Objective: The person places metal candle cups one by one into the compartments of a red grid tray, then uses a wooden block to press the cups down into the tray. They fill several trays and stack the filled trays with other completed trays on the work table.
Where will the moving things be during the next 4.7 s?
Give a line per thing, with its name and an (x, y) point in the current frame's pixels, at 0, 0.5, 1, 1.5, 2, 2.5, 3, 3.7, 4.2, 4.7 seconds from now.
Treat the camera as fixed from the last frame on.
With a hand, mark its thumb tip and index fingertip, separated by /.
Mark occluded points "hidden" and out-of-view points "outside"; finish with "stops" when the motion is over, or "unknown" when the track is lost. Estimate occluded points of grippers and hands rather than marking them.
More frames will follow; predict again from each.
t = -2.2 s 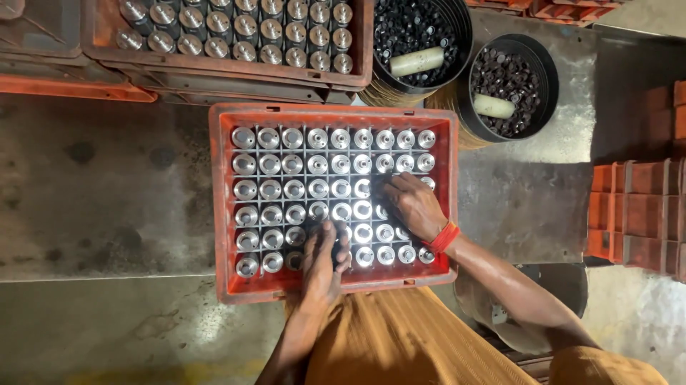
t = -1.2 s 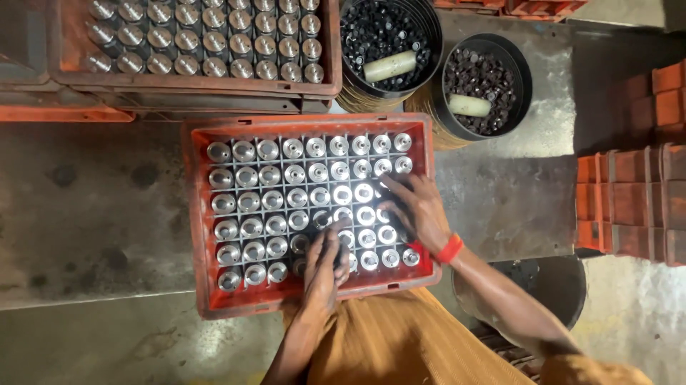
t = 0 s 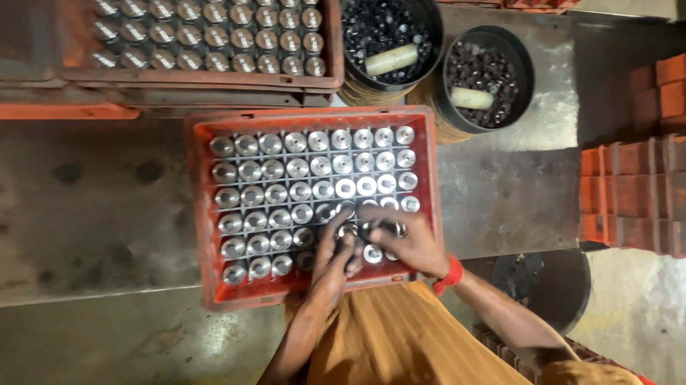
handful of small black caps: (346, 235) (299, 249) (289, 235) (297, 255) (299, 228) (292, 252) (270, 245) (285, 246) (328, 237) (304, 235)
left hand: (350, 238)/(349, 215) (284, 232)/(298, 231) (295, 235)/(299, 221) (281, 234)/(297, 237) (302, 232)/(299, 221) (288, 232)/(291, 227) (266, 224)/(271, 222) (278, 228)/(284, 225) (311, 221)/(337, 210) (292, 218)/(305, 211)
right hand: (372, 235)/(366, 213) (311, 180)/(307, 170) (302, 243)/(291, 237) (302, 157)/(289, 149) (317, 224)/(311, 212) (322, 183)/(317, 176) (369, 37)/(374, 17) outside/(406, 22) (308, 237)/(311, 229) (340, 150)/(334, 132)

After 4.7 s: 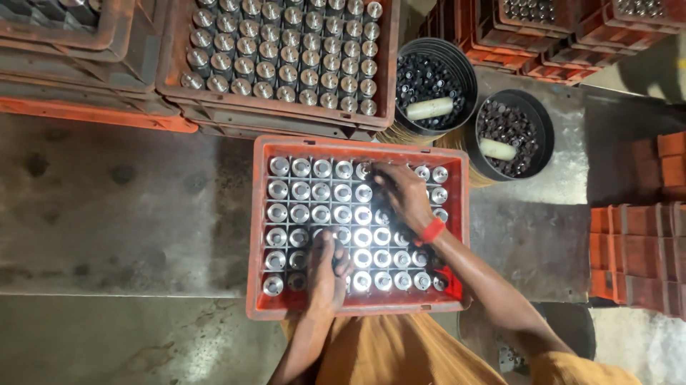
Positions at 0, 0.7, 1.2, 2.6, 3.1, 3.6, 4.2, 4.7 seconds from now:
handful of small black caps: (337, 255) (342, 244) (338, 248) (349, 248) (354, 252) (358, 254) (374, 253) (364, 258)
left hand: (327, 237)/(339, 232) (350, 239)/(350, 227) (333, 230)/(339, 232) (340, 232)/(349, 234) (347, 230)/(359, 225) (348, 240)/(357, 239) (378, 249)/(374, 226) (356, 238)/(365, 238)
right hand: (380, 180)/(377, 163) (359, 239)/(352, 229) (382, 184)/(377, 169) (406, 190)/(405, 185) (398, 188)/(399, 170) (409, 202)/(406, 190) (388, 246)/(372, 241) (417, 185)/(413, 173)

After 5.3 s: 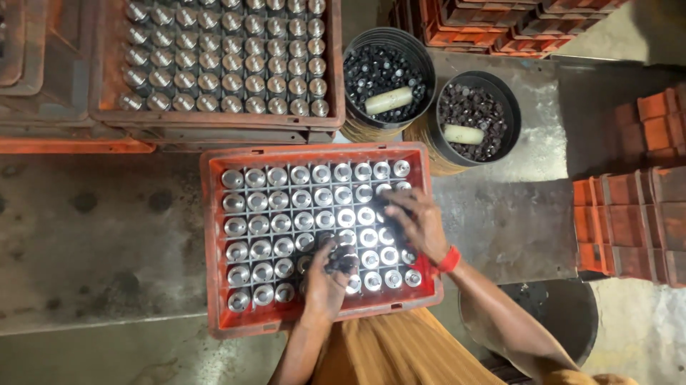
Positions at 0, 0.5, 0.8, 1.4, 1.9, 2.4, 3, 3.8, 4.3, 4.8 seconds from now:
cream cylindrical pressing block: (389, 101) (389, 101) (389, 101) (389, 101) (389, 101) (389, 101) (389, 101) (389, 101) (382, 97) (443, 76)
handful of small black caps: (341, 260) (344, 267) (354, 257) (340, 260) (341, 260) (343, 266) (300, 250) hidden hidden hidden
left hand: (332, 246)/(342, 243) (342, 247)/(351, 245) (356, 254)/(355, 231) (335, 241)/(343, 238) (335, 248)/(342, 239) (334, 245)/(347, 249) (306, 236)/(300, 228) (211, 204)/(203, 222) (214, 204)/(204, 226) (228, 205)/(219, 220)
right hand: (390, 213)/(384, 199) (381, 203)/(381, 190) (364, 257)/(355, 251) (407, 201)/(396, 188) (392, 210)/(389, 200) (400, 177)/(395, 169) (396, 184)/(392, 179) (393, 123)/(392, 114) (387, 95)/(390, 71) (417, 93)/(451, 54)

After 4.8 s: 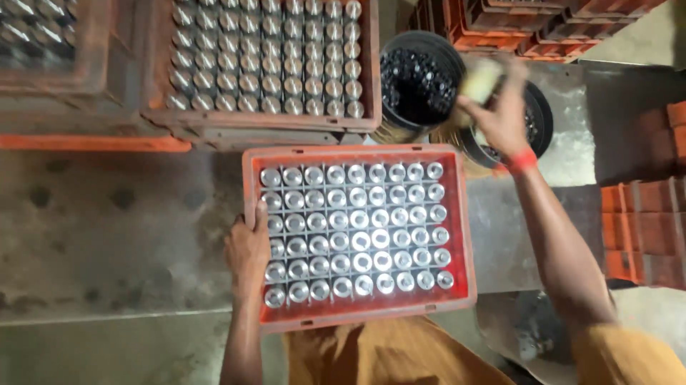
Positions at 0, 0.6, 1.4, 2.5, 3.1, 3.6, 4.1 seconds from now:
red grid tray of metal cups: (357, 233) (335, 231) (336, 232) (341, 232) (349, 235) stops
cream cylindrical pressing block: (480, 82) (474, 267) (488, 275) (501, 170) (442, 168) (410, 196) (438, 215)
left hand: (263, 205)/(252, 220) (253, 212)/(243, 225) (252, 265)/(214, 263) (249, 266)/(214, 267) stops
right hand: (454, 98)/(490, 60) (497, 260)/(494, 232) (472, 290)/(500, 280) (489, 175)/(515, 153) (423, 178)/(439, 155) (407, 204)/(416, 183) (416, 224)/(428, 205)

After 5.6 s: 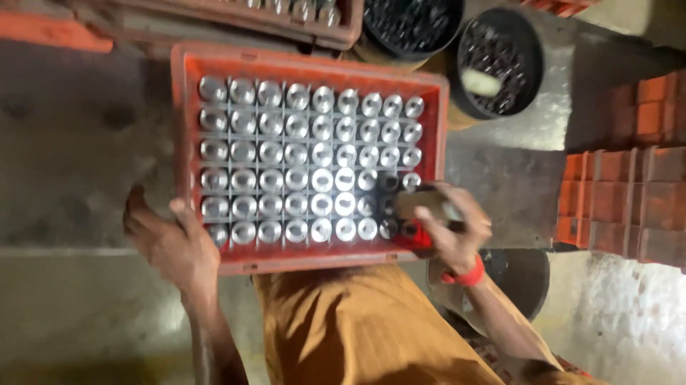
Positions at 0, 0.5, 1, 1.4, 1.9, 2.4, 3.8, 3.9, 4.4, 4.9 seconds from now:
cream cylindrical pressing block: (431, 205) (428, 207) (410, 193) (411, 193) (411, 192) (416, 235) (353, 186) (353, 175) (339, 152) (350, 121)
left hand: (179, 193)/(134, 182) (188, 191)/(153, 187) (186, 180)/(146, 173) (185, 179)/(144, 172) (185, 181)/(148, 172) (183, 195)/(145, 185) (204, 198)/(171, 184) stops
right hand: (415, 206)/(430, 185) (426, 209)/(450, 187) (413, 190)/(430, 166) (412, 191)/(429, 167) (413, 191)/(431, 168) (401, 244)/(415, 223) (338, 202)/(346, 177) (343, 186)/(355, 161) (330, 166)/(335, 138) (336, 130)/(363, 108)

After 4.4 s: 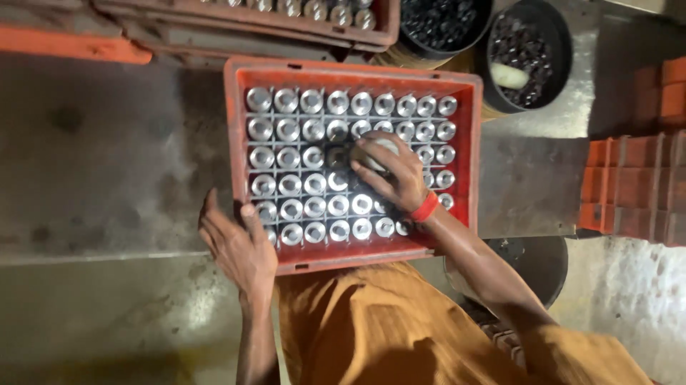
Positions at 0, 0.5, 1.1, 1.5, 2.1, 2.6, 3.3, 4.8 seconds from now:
cream cylindrical pressing block: (374, 154) (389, 126) (382, 93) (427, 80) (341, 106) (377, 130) (340, 171) (373, 231)
left hand: (250, 202)/(214, 190) (248, 202)/(214, 191) (249, 203)/(215, 191) (246, 204)/(214, 192) (253, 207)/(224, 194) (252, 202)/(220, 188) (256, 199)/(222, 184) (229, 219)/(224, 201)
right hand: (365, 168)/(371, 141) (373, 134)/(403, 114) (366, 107)/(378, 78) (422, 81)/(456, 49) (318, 112)/(330, 78) (352, 140)/(372, 111) (332, 185)/(340, 163) (357, 248)/(374, 229)

